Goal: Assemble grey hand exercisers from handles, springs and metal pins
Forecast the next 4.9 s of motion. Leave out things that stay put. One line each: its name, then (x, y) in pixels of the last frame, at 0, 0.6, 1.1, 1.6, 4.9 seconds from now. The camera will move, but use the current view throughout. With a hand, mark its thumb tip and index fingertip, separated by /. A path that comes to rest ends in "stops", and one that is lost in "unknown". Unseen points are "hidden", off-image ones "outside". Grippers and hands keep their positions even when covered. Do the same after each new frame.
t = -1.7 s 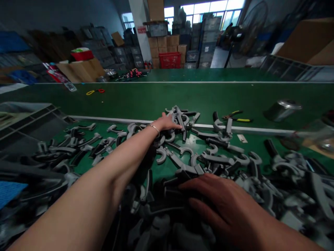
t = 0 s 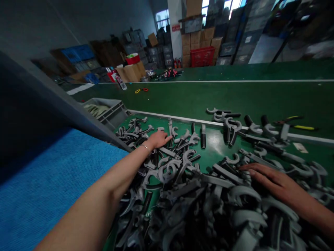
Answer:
bunch of grey handles: (167, 148) (147, 195) hidden hidden hidden
left hand: (172, 137)/(166, 140) (154, 185)/(152, 184) unknown

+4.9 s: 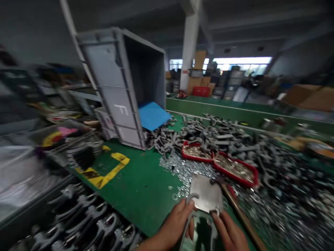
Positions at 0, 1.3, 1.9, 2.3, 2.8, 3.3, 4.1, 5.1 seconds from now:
grey hand exerciser: (198, 220) (217, 233) (209, 205) (209, 197) (209, 197) (209, 197) (210, 200) (212, 200)
small metal pin: hidden hidden hidden hidden (234, 161) (229, 157) (210, 190) hidden
left hand: (197, 202)/(201, 213) (214, 221)/(212, 217) (216, 209)/(208, 194) (226, 164)/(225, 165) (227, 163)/(227, 164) (224, 158)/(229, 158) (210, 190)/(208, 192) (211, 205)/(213, 195)
right hand: (208, 215)/(208, 215) (226, 226)/(223, 231) (219, 193)/(217, 193) (231, 167)/(233, 167) (237, 162)/(236, 163) (242, 168)/(244, 168) (226, 183)/(226, 189) (220, 191)/(217, 192)

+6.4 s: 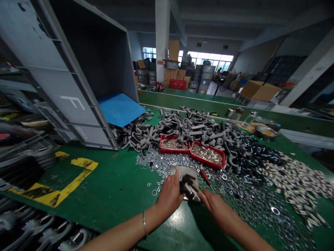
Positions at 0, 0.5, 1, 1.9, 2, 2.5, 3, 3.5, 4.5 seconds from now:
grey hand exerciser: (184, 190) (184, 185) (183, 184) stops
wooden-handled claw hammer: (194, 191) (227, 200) (214, 190) (195, 175) (195, 175) hidden hidden hidden hidden
left hand: (181, 193)/(180, 172) (183, 179)/(181, 170) (179, 190)/(179, 178) unknown
right hand: (200, 191)/(201, 202) (230, 204)/(230, 212) (207, 175)/(208, 175) (183, 150)/(185, 152) (183, 150)/(184, 151) (173, 146)/(174, 147) (175, 148)/(176, 146) (178, 149)/(179, 146) (189, 171)/(190, 175)

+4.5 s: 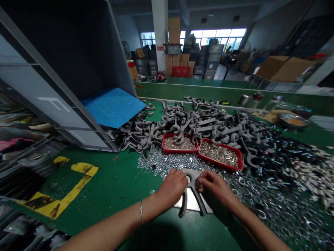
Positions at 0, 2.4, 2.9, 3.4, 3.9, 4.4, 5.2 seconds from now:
wooden-handled claw hammer: hidden hidden hidden (214, 191) (199, 195) (216, 189) (215, 191)

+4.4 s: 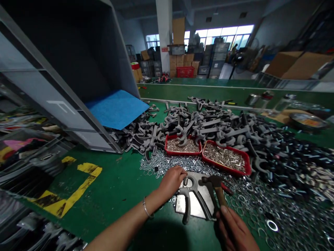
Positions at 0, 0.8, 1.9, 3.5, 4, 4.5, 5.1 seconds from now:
grey hand exerciser: (192, 193) (193, 194) (192, 194) (124, 186) stops
wooden-handled claw hammer: (220, 195) (220, 198) (217, 176) (242, 248) stops
grey exerciser handle: hidden hidden hidden hidden (146, 179) (162, 196) (179, 221)
left hand: (185, 174)/(187, 177) (187, 173)/(188, 177) (184, 192)/(186, 187) (150, 154)/(147, 156) (153, 186)/(153, 183) (173, 201)/(171, 201) (197, 235)/(194, 227)
right hand: (221, 210)/(216, 210) (226, 222)/(219, 213) (219, 192)/(216, 197) (327, 208)/(317, 208) unknown

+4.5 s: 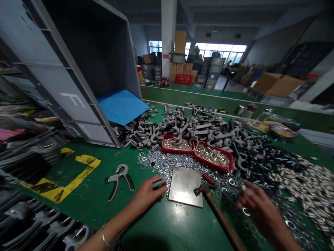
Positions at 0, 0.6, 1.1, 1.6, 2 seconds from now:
grey exerciser handle: (159, 183) (172, 202) (175, 213) (175, 207) (179, 202)
metal coil spring: hidden (190, 213) (193, 221) (203, 215) (192, 212)
left hand: (168, 187)/(166, 187) (187, 210)/(184, 207) (190, 224)/(189, 221) (175, 215)/(179, 199) (180, 208)/(180, 195)

